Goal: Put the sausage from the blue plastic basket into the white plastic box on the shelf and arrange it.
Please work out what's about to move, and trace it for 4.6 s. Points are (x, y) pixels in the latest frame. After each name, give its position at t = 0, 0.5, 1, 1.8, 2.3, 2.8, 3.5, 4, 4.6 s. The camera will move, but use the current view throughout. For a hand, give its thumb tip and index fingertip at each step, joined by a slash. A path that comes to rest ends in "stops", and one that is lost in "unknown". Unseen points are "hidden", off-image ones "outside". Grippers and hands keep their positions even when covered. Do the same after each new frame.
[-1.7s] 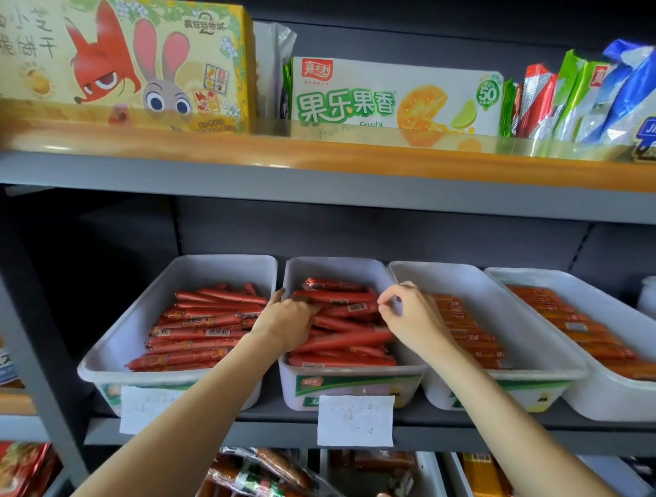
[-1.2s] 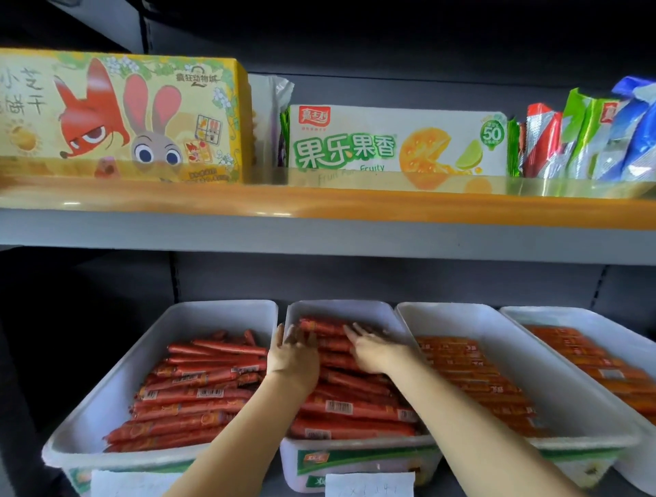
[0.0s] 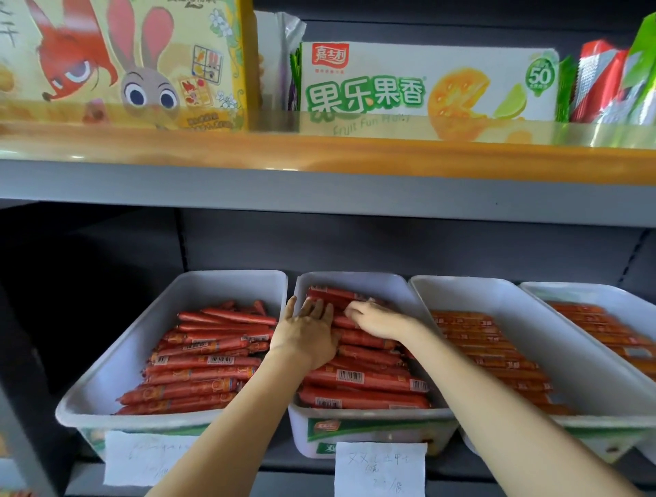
red sausage stick: hidden hidden hidden hidden hidden (341, 285) (365, 321) (335, 289) (345, 297)
left hand: (336, 323)/(331, 293) (337, 328)/(330, 297) (336, 328)/(331, 299) (351, 339)/(329, 325) (342, 336)/(324, 301) (344, 318)/(317, 294) (328, 323)/(328, 293) (319, 324)/(317, 318) (308, 326)/(316, 323)
right hand: (347, 308)/(343, 316) (353, 314)/(360, 313) (357, 285)/(347, 276) (357, 308)/(340, 311) (336, 319)/(319, 309) (344, 288)/(329, 283) (394, 319)/(378, 304) (349, 303)/(346, 270) (398, 353)/(394, 342)

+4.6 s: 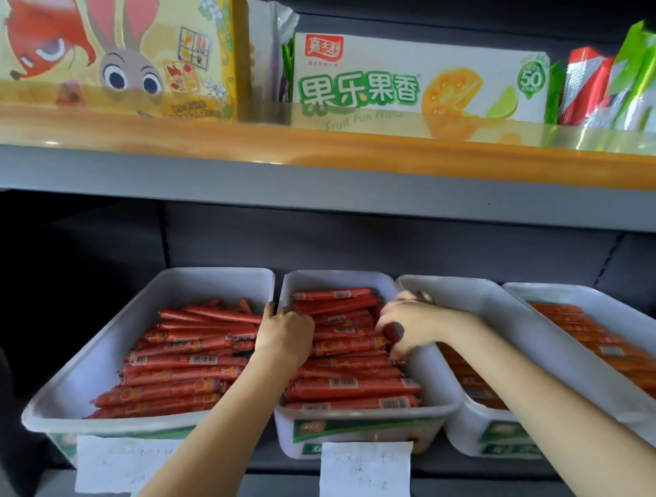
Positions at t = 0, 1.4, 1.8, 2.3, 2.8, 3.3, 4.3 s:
left hand: (295, 325)/(303, 322) (291, 324)/(308, 320) (294, 325)/(306, 319) (298, 326)/(306, 312) (303, 325)/(308, 295) (298, 322)/(302, 314) (299, 322)/(302, 317)
right hand: (385, 352)/(381, 341) (373, 308)/(353, 301) (351, 311)/(346, 293) (359, 317)/(350, 293) (340, 331)/(327, 312) (343, 354)/(333, 338) (351, 309)/(340, 287)

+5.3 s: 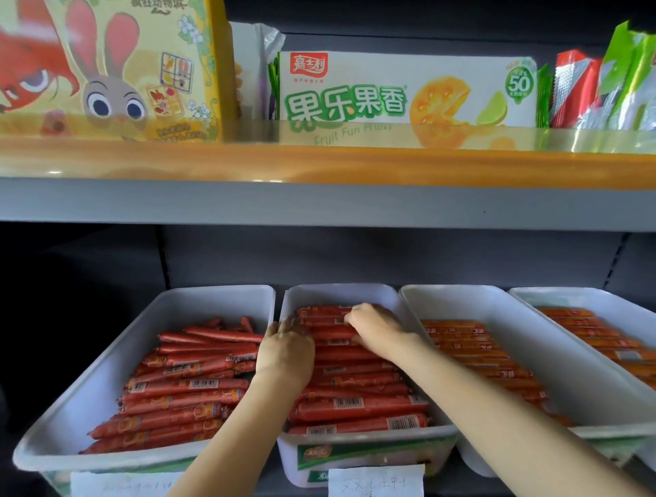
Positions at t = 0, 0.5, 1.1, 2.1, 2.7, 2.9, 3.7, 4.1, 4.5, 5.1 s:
left hand: (298, 339)/(305, 314) (300, 343)/(302, 333) (300, 342)/(305, 337) (309, 352)/(321, 344) (323, 370)/(326, 356) (335, 359)/(338, 348) (360, 410)/(357, 363) (339, 413)/(355, 376) (332, 388)/(327, 362) (330, 390)/(330, 353)
right hand: (355, 327)/(348, 325) (343, 332)/(349, 304) (347, 343)/(339, 317) (367, 343)/(351, 339) (361, 406)/(347, 368) (357, 378)/(345, 349) (367, 412)/(346, 361) (381, 420)/(349, 368) (363, 369)/(354, 342) (378, 366)/(358, 356)

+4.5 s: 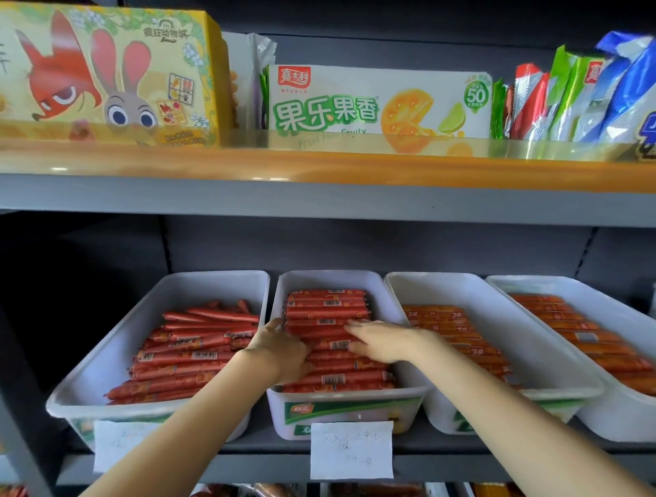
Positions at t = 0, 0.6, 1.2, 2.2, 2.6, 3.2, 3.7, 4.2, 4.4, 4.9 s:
red sausage stick: hidden hidden hidden hidden hidden (220, 306) (230, 304) (239, 303) (220, 296) hidden
red sausage stick: (221, 315) (221, 315) (221, 315) (221, 315) (221, 315) (221, 315) (175, 319) (167, 315) stops
left hand: (318, 360)/(315, 339) (316, 362)/(318, 332) (316, 358)/(311, 336) (321, 380)/(324, 353) (214, 328)/(226, 306) (189, 359)/(200, 327) (189, 363)/(181, 323) (196, 345)/(194, 313) (190, 330)/(185, 306) (192, 347)/(190, 317)
right hand: (346, 345)/(339, 322) (360, 342)/(344, 334) (349, 334)/(338, 318) (360, 382)/(349, 366) (284, 335)/(279, 334) (212, 323)/(213, 315) (196, 319)/(184, 315) (234, 293)/(220, 299) (199, 277)/(172, 265) unknown

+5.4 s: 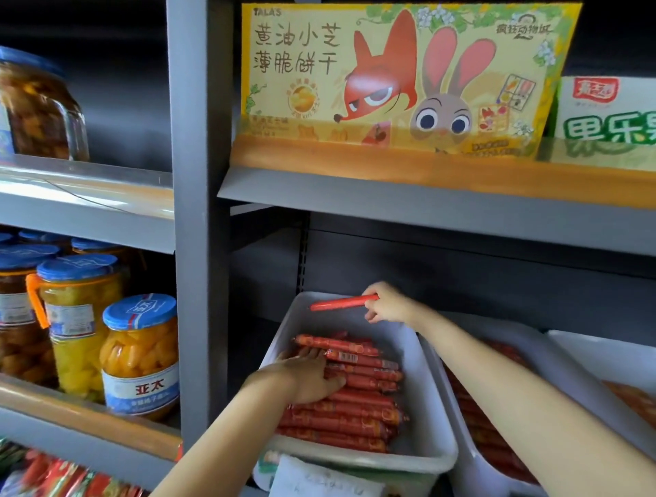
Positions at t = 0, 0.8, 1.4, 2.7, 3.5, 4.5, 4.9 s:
red sausage stick: (344, 302) (334, 331) hidden hidden hidden hidden hidden
red sausage stick: (338, 345) (338, 345) (354, 339) hidden hidden hidden hidden
left hand: (345, 373)/(327, 341) (333, 368)/(321, 359) (338, 371)/(325, 336) (328, 361)/(324, 340) (344, 375)/(349, 363) (347, 374)/(332, 355) (354, 386)/(352, 364)
right hand: (370, 307)/(363, 312) (340, 335)/(325, 327) (342, 351)/(343, 351) (364, 386)/(351, 368) (356, 344)/(341, 335) (385, 339)/(370, 336) (404, 349)/(377, 352)

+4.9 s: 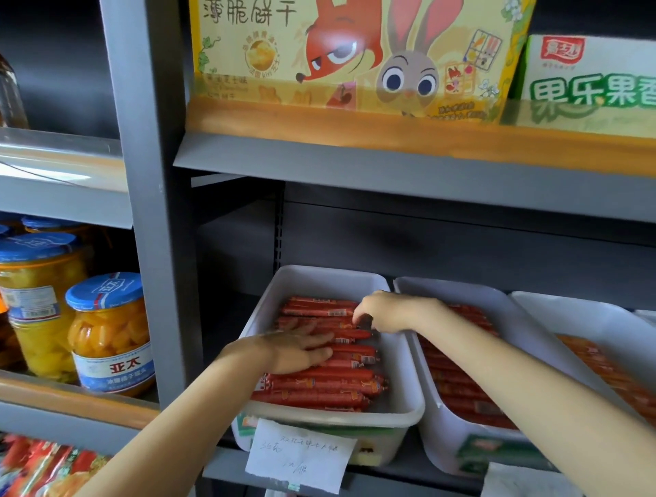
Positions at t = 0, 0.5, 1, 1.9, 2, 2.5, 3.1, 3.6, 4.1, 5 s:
red sausage stick: hidden hidden hidden (325, 339) (327, 335) (315, 327) hidden hidden hidden hidden
left hand: (331, 352)/(329, 332) (319, 343)/(310, 323) (325, 339)/(329, 327) (300, 334)/(300, 305) (304, 345)/(300, 332) (290, 343)/(294, 323) (305, 362)/(305, 352) (305, 366)/(302, 354) (297, 360)/(290, 358) (312, 371)/(311, 344)
right hand: (379, 315)/(354, 320) (372, 326)/(353, 324) (369, 351)/(350, 344) (329, 320)/(332, 285) (340, 305)/(337, 288) (338, 327)/(344, 326) (328, 317)/(336, 312) (328, 313)/(331, 303) (347, 318)/(340, 305) (370, 404)/(366, 375)

